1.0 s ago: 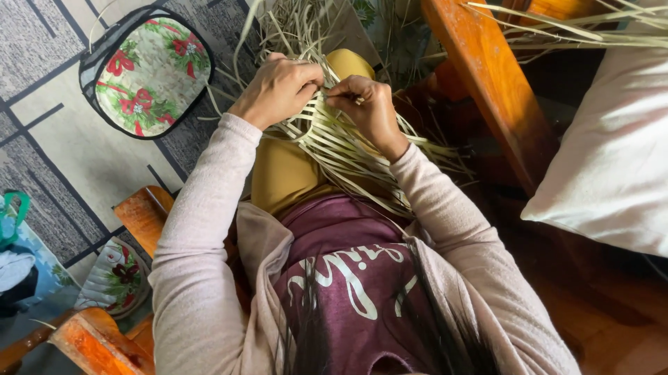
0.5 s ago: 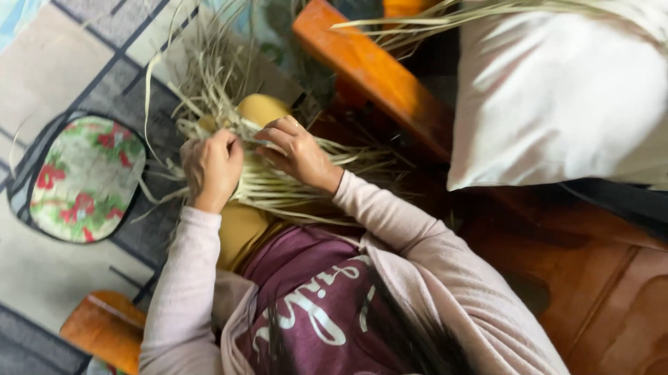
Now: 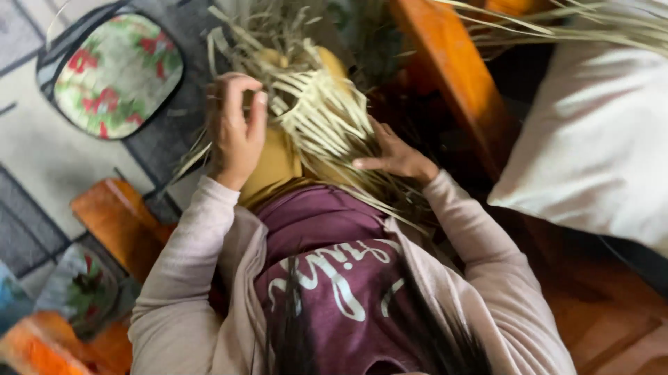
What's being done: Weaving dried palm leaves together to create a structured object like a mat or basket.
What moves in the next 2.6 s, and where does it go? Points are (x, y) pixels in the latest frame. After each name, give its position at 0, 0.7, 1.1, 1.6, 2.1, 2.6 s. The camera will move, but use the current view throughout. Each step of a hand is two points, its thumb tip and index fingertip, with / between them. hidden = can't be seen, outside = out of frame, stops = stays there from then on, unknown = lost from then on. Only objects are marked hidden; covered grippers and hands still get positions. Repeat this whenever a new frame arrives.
partly woven palm leaf piece: (313, 109) (301, 111) (291, 108) (263, 123) (270, 119) (276, 126)
left hand: (261, 93)/(258, 85) (280, 126)/(278, 124) (276, 127)/(275, 122) (275, 125)/(267, 130) (277, 124)/(269, 131) (271, 119)/(270, 124)
right hand: (350, 164)/(367, 114) (340, 161)/(368, 102) (292, 151)/(296, 142) (244, 115)/(240, 118) (259, 118)/(272, 121) (272, 120)/(276, 117)

